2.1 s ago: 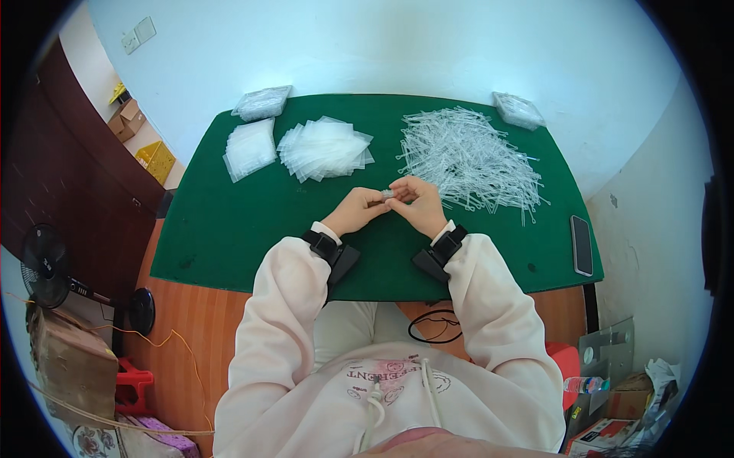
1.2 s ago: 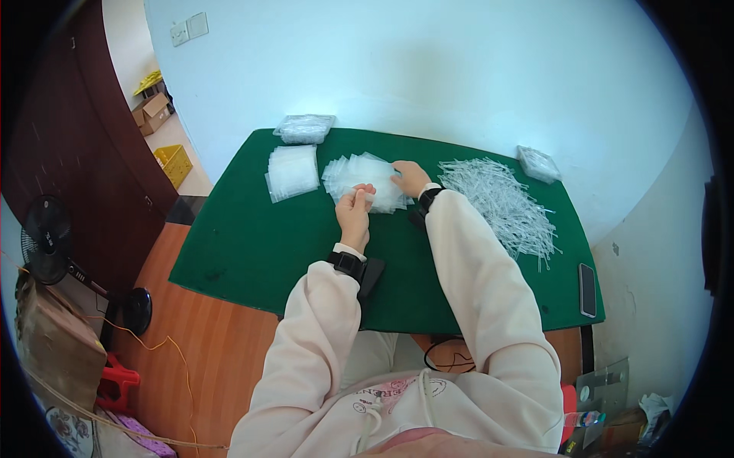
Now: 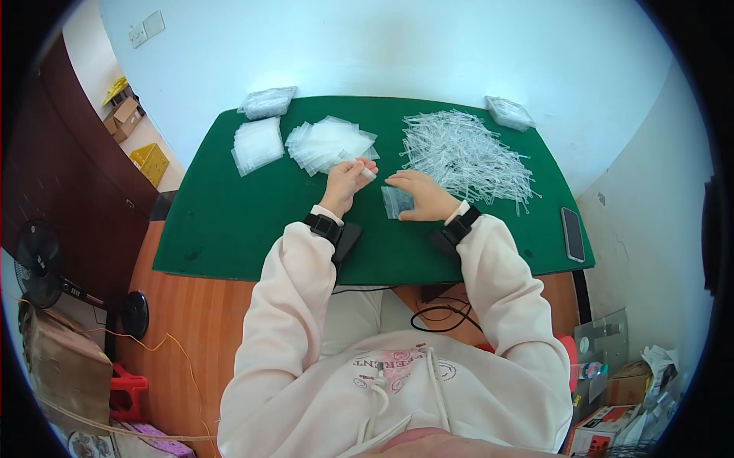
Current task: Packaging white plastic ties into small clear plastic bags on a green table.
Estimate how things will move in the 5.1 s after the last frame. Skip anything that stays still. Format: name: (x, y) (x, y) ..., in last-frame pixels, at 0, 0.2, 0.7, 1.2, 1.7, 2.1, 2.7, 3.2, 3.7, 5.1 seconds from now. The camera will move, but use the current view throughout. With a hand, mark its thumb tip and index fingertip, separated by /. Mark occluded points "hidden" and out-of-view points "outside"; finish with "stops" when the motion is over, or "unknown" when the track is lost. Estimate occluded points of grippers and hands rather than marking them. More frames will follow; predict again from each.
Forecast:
bundle of white plastic ties: (365, 172) (367, 174) (368, 174) (375, 182) (374, 191) (392, 208) (397, 208) (393, 194) (385, 182) (370, 173)
small clear zip bag: (398, 202) (394, 203) (395, 189) (391, 194) (384, 217) (387, 249) (392, 233) (391, 206) (386, 184) (372, 173)
left hand: (361, 160)/(366, 160) (364, 163)/(369, 164) (361, 163)/(368, 163) (373, 170)/(378, 169) (374, 173)/(379, 177) (402, 211)/(403, 216) (388, 214)/(386, 210) (386, 189)/(384, 186) (373, 166)/(370, 164) (359, 164)/(363, 167)
right hand: (402, 217)/(389, 183) (397, 222)/(382, 182) (392, 208)/(387, 166) (388, 198)/(394, 158) (419, 165)/(412, 171) (390, 192)/(392, 196) (394, 190)/(398, 192) (410, 168)/(402, 172) (399, 181)/(400, 186) (419, 168)/(437, 174)

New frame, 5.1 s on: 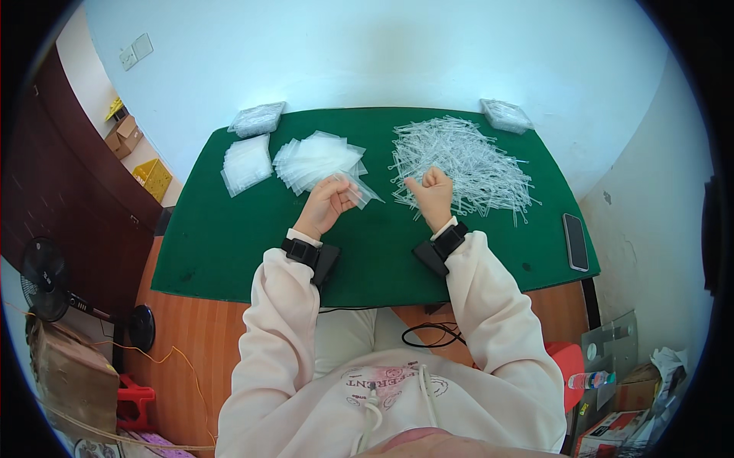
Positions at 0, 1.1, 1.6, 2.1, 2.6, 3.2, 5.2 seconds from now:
bundle of white plastic ties: (354, 190) (367, 194) (361, 209) (376, 190) (372, 187) (383, 229) (391, 231)
small clear zip bag: (357, 190) (370, 195) (362, 210) (376, 192) (372, 189) (383, 229) (391, 230)
left hand: (343, 181)/(347, 184) (348, 184)/(363, 189) (336, 169)/(345, 175) (354, 182)/(356, 187) (348, 177)/(351, 183) (374, 207)/(373, 211) (372, 207)/(371, 205)
right hand: (407, 181)/(426, 186) (383, 201)/(384, 193) (381, 223)/(375, 223) (396, 188)/(393, 186) (388, 194)/(385, 194) (385, 205)/(388, 211) (395, 205)/(397, 202)

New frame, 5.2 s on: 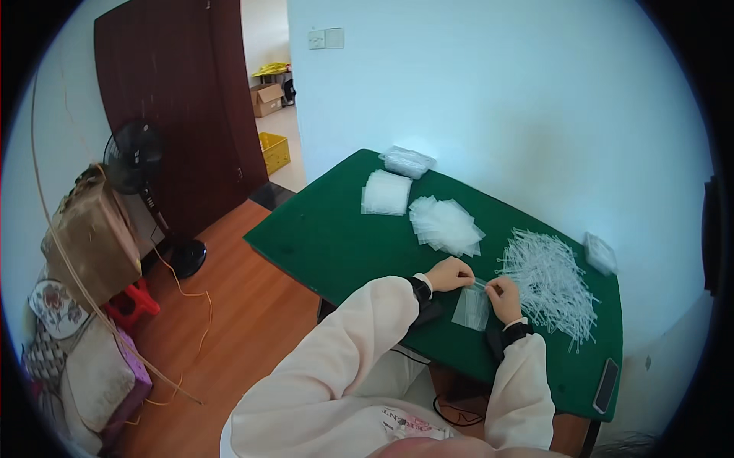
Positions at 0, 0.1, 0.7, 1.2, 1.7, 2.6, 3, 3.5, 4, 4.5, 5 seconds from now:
black cable: (458, 411) (458, 411) (458, 411) (458, 411) (458, 411) (458, 411) (469, 416) (460, 424) (473, 422) (475, 427) (466, 407)
right hand: (486, 287)/(488, 285) (482, 286)/(484, 286) (477, 292)/(478, 292) (484, 284)/(486, 286) (479, 288)/(480, 289) (498, 375)/(500, 375) (483, 406)/(487, 404) (463, 427)/(458, 433) outside outside outside

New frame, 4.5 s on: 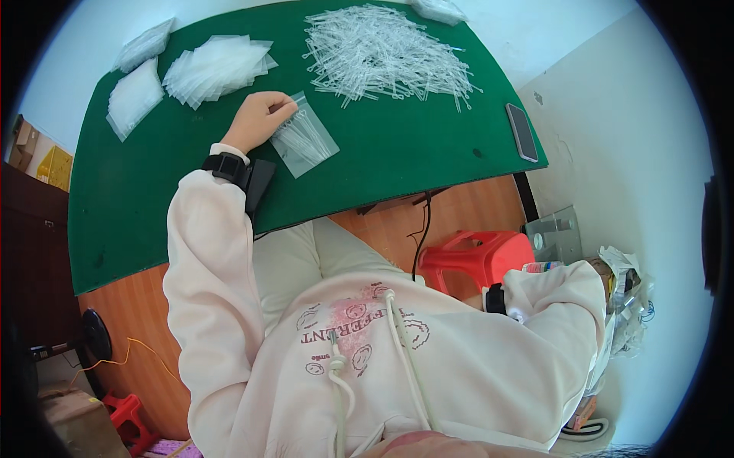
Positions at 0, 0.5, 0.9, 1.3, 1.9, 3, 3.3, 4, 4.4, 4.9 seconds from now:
bundle of white plastic ties: (303, 139) (299, 136) (302, 135) (302, 132) (306, 117) (301, 109) (312, 123) (301, 133) (304, 139) (310, 127)
small clear zip bag: (303, 136) (299, 135) (302, 134) (302, 132) (306, 114) (300, 105) (311, 122) (299, 131) (303, 138) (309, 126)
black cable: (419, 252) (388, 242) stops
left hand: (291, 107)/(286, 110) (286, 108)/(281, 110) (293, 106)/(290, 108) (292, 99)/(290, 102) (277, 96)/(279, 102) (268, 90)/(274, 87) (292, 99)/(295, 82) (289, 99)/(289, 103) (293, 104)/(289, 108) (286, 105)/(282, 105)
right hand: (437, 312)/(427, 311) (439, 293)/(437, 292) (372, 122)/(374, 122) (293, 87)/(295, 85) (307, 79)/(309, 80) (307, 77)/(306, 80) (302, 91)/(296, 93) (300, 98)/(300, 102) (300, 100)/(301, 102) (311, 93)/(313, 93)

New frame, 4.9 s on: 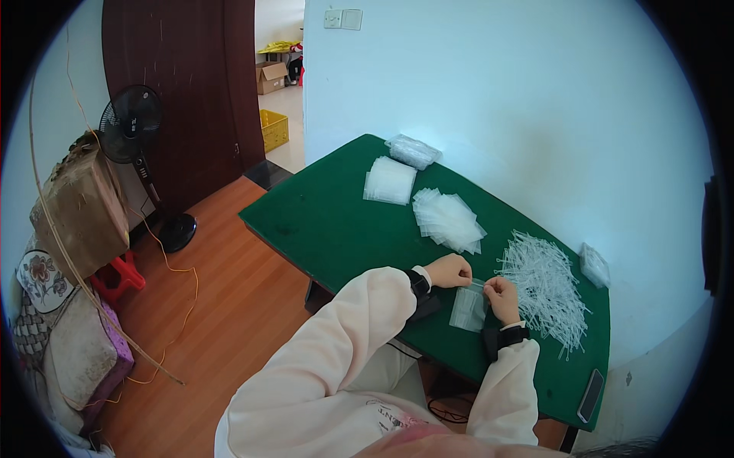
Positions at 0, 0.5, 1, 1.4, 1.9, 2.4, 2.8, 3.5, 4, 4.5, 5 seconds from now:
bundle of white plastic ties: (469, 308) (464, 314) (469, 308) (466, 308) (477, 293) (481, 278) (484, 279) (389, 185) hidden hidden hidden
small clear zip bag: (469, 307) (464, 314) (470, 306) (467, 307) (477, 291) (482, 277) (484, 278) (390, 184) (378, 174) (393, 183) (393, 183)
left hand: (469, 284)/(466, 281) (471, 289)/(469, 285) (467, 283)/(465, 280) (468, 281)/(464, 279) (465, 273)/(462, 272) (471, 267)/(471, 271) (471, 268)/(469, 272) (380, 178)/(379, 183) (367, 191)/(351, 167) (438, 199)/(423, 167) (478, 262)/(480, 249)
right hand: (486, 288)/(487, 289) (477, 291)/(479, 290) (488, 289)/(490, 290) (480, 285)/(482, 283) (503, 277)/(504, 279) (503, 273)/(498, 282) (511, 271)/(504, 280) (508, 271)/(499, 279) (507, 274)/(516, 273) (504, 282)/(529, 279) (501, 282)/(526, 278)

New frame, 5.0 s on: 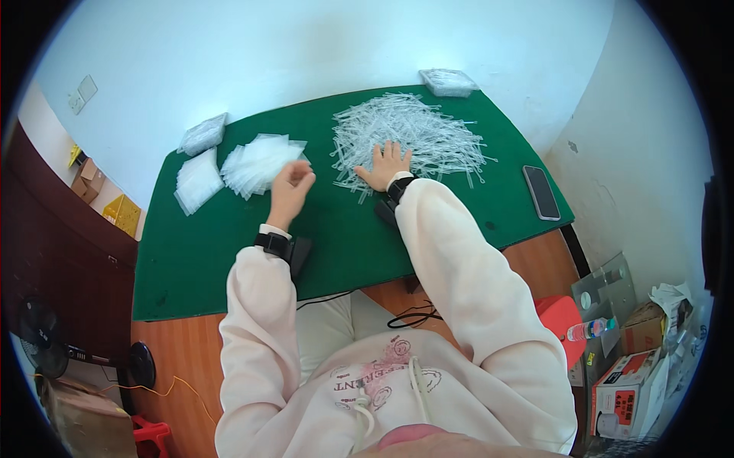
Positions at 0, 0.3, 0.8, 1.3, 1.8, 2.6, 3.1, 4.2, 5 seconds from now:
single white plastic tie: hidden hidden hidden hidden hidden (389, 168) (424, 190) (414, 215) (414, 215)
black cable: (411, 318) (411, 318) (411, 318) (411, 318) (411, 318) (411, 318) (411, 318) (397, 326) hidden
left hand: (312, 175)/(304, 163) (328, 196)/(326, 191) (343, 198)/(340, 195) (340, 198)/(337, 194) (338, 200)/(336, 195) (334, 200)/(332, 196) (333, 202)/(331, 197) (331, 202)/(329, 196) (340, 191)/(340, 188)
right hand: (356, 169)/(379, 144) (369, 162)/(382, 143) (406, 115)/(409, 101) (400, 117)/(403, 111) (408, 127)/(409, 125) (404, 159)/(402, 157) (441, 188)/(443, 186) (429, 328)/(437, 331) (446, 321)/(448, 316)

